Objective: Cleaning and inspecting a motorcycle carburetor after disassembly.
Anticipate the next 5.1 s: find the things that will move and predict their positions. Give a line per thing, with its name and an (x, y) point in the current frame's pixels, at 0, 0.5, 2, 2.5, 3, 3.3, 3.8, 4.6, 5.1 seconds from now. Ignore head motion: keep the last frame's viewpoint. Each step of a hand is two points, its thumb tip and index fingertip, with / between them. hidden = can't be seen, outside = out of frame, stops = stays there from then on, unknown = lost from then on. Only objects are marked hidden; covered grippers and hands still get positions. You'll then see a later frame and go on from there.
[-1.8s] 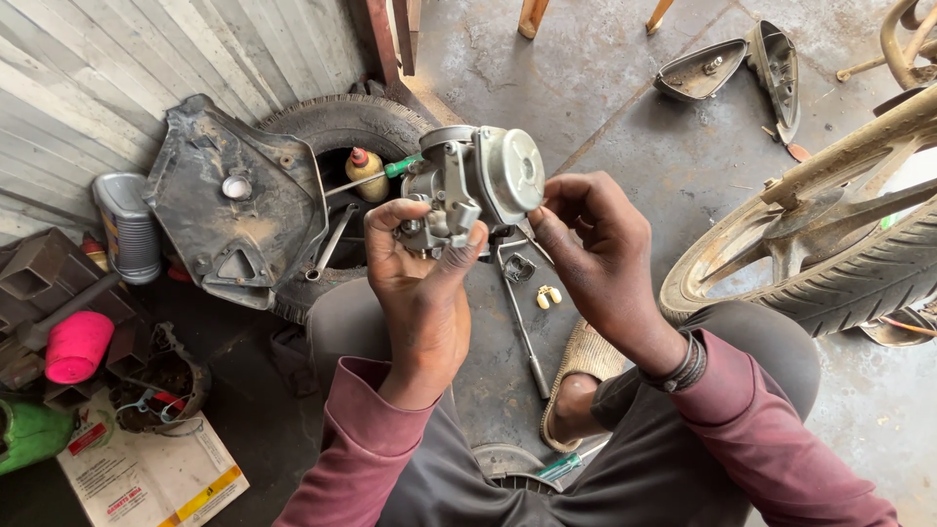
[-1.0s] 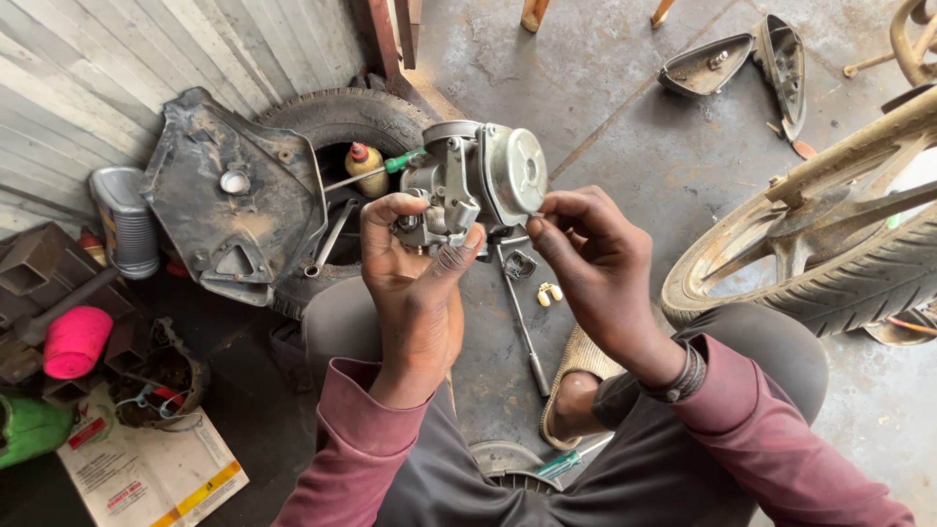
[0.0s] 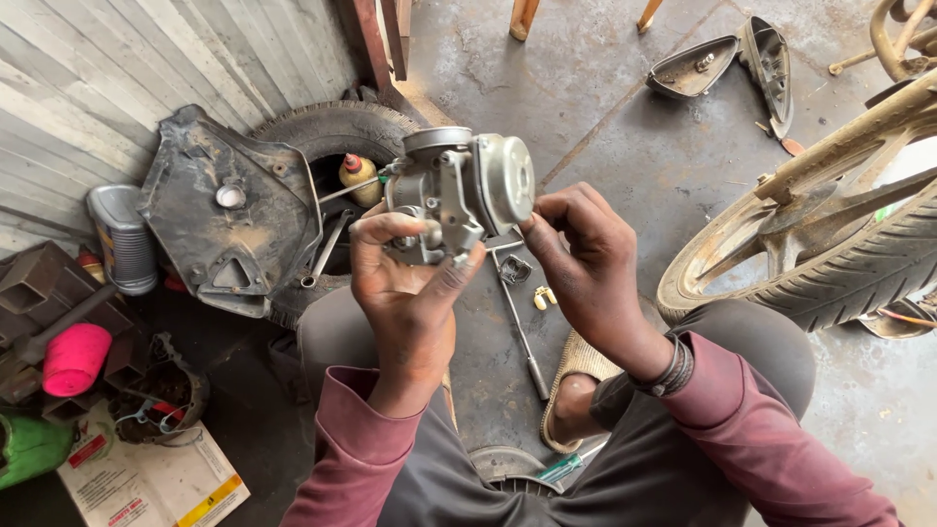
silver motorcycle carburetor: (457, 190) (459, 191) (450, 197) (463, 203) (461, 203) (458, 210) (456, 206) (472, 210) (460, 211)
left hand: (479, 255)/(420, 228) (445, 239)/(393, 204) (485, 266)/(425, 241) (434, 234)/(401, 204) (430, 232)/(398, 206) (434, 240)/(396, 213) (454, 253)/(401, 222) (435, 239)/(405, 211) (450, 246)/(403, 217)
right hand: (528, 221)/(534, 219) (519, 223)/(527, 203) (519, 221)/(524, 214) (520, 229)/(530, 215) (518, 229)/(520, 210) (516, 229)/(510, 223) (514, 231)/(518, 220) (526, 237)/(531, 214) (514, 234)/(518, 228)

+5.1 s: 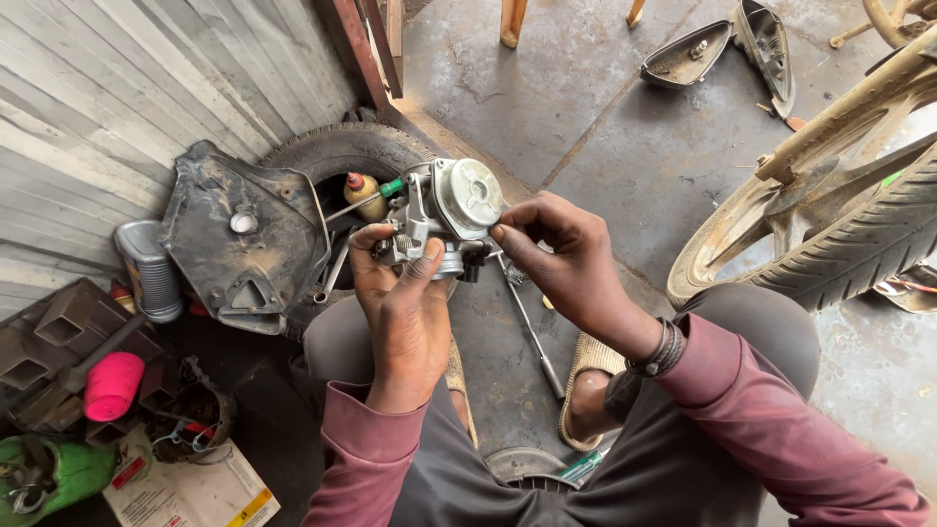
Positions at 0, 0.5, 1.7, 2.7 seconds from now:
silver motorcycle carburetor: (444, 217) (439, 210) (489, 346) (480, 303)
left hand: (434, 250)/(389, 227) (451, 259)/(395, 232) (513, 439)/(480, 429) (394, 320)/(479, 299)
right hand: (498, 234)/(502, 228) (499, 229)/(505, 225) (550, 355)/(529, 347) (526, 366)/(469, 309)

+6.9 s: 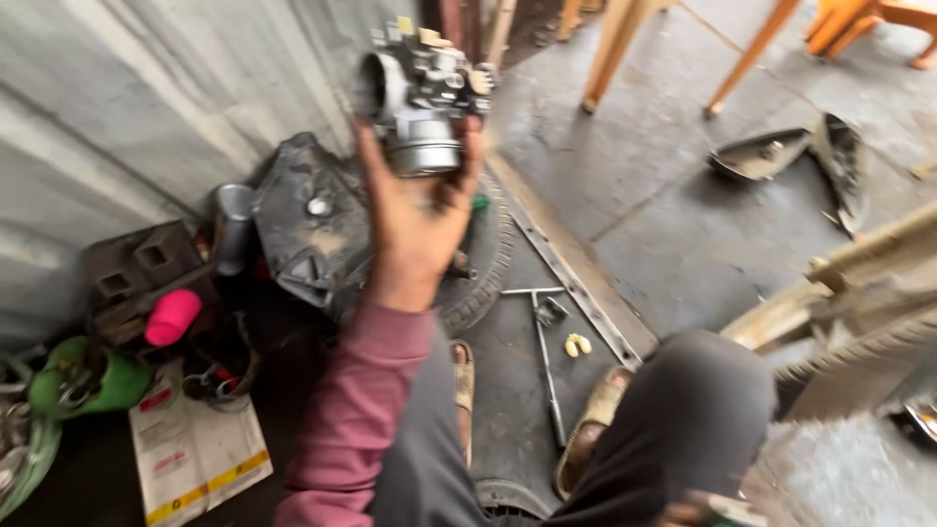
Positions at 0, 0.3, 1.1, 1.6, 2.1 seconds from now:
silver motorcycle carburetor: (425, 97) (410, 129) (413, 148) (430, 179) (433, 188)
long screwdriver with dark green handle: (720, 512) (494, 357) (530, 324) (542, 314) (538, 312)
left hand: (355, 123)/(435, 102) (365, 148)/(441, 138) (375, 161)/(443, 140) (376, 164)/(437, 144) (391, 174)/(439, 152)
right hand: (673, 482)/(660, 474) (524, 472)/(548, 423) (585, 439)/(597, 401) (613, 416)/(612, 392) (612, 413)/(612, 389)

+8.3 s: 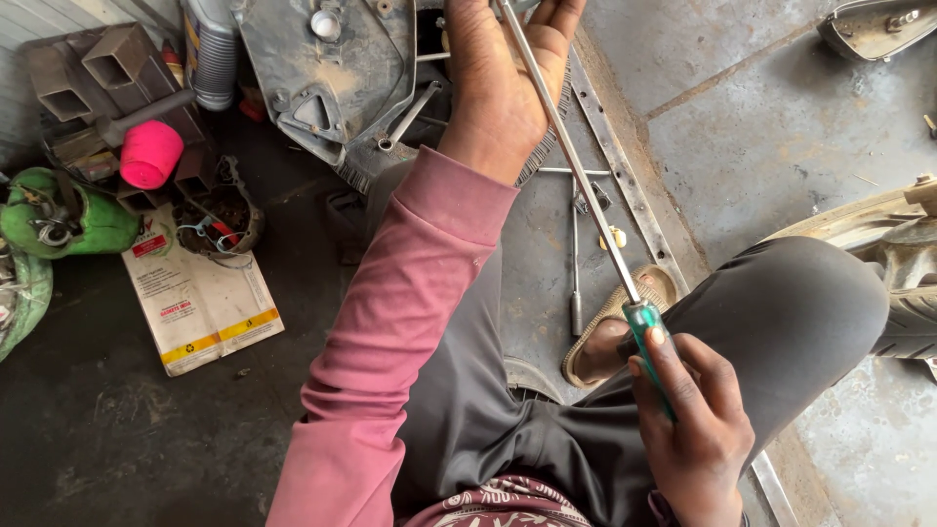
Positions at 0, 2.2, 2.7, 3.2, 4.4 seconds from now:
long screwdriver with dark green handle: (591, 205) (574, 205) (571, 216) (556, 197) (545, 188)
right hand: (634, 367)/(654, 333) (605, 364)/(641, 316) (640, 364)/(657, 308) (601, 349)/(633, 298) (578, 330)/(603, 277)

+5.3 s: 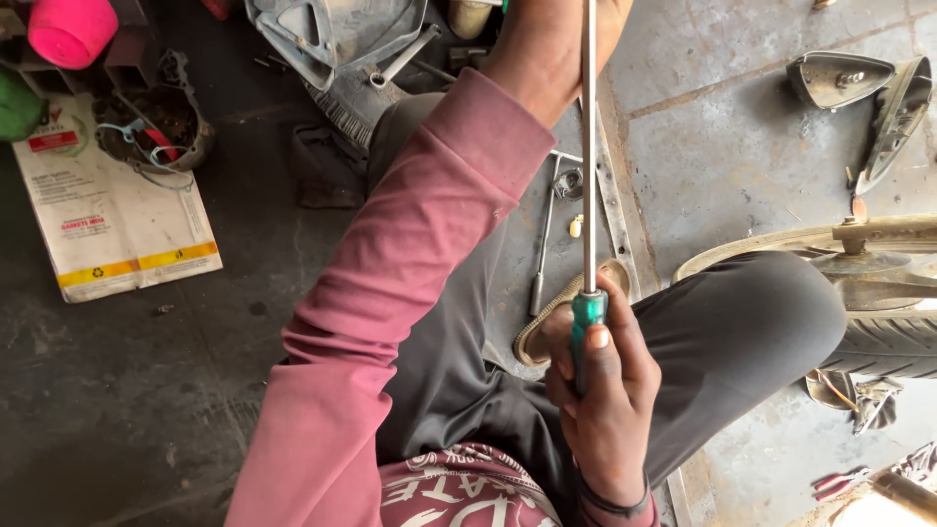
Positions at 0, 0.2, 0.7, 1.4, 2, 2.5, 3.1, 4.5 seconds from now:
silver motorcycle carburetor: hidden hidden hidden (804, 191) (787, 193) (735, 164) (755, 187) (533, 43)
long screwdriver with dark green handle: (589, 190) (601, 189) (777, 223) (803, 229) outside (827, 219) (875, 235) (558, 243)
right hand: (594, 329)/(601, 276) (595, 347)/(603, 299) (696, 263)/(696, 251) (726, 244)/(742, 221) (710, 246)/(810, 265) (686, 233)/(742, 216) (663, 233)/(776, 235) (587, 381)/(608, 330)

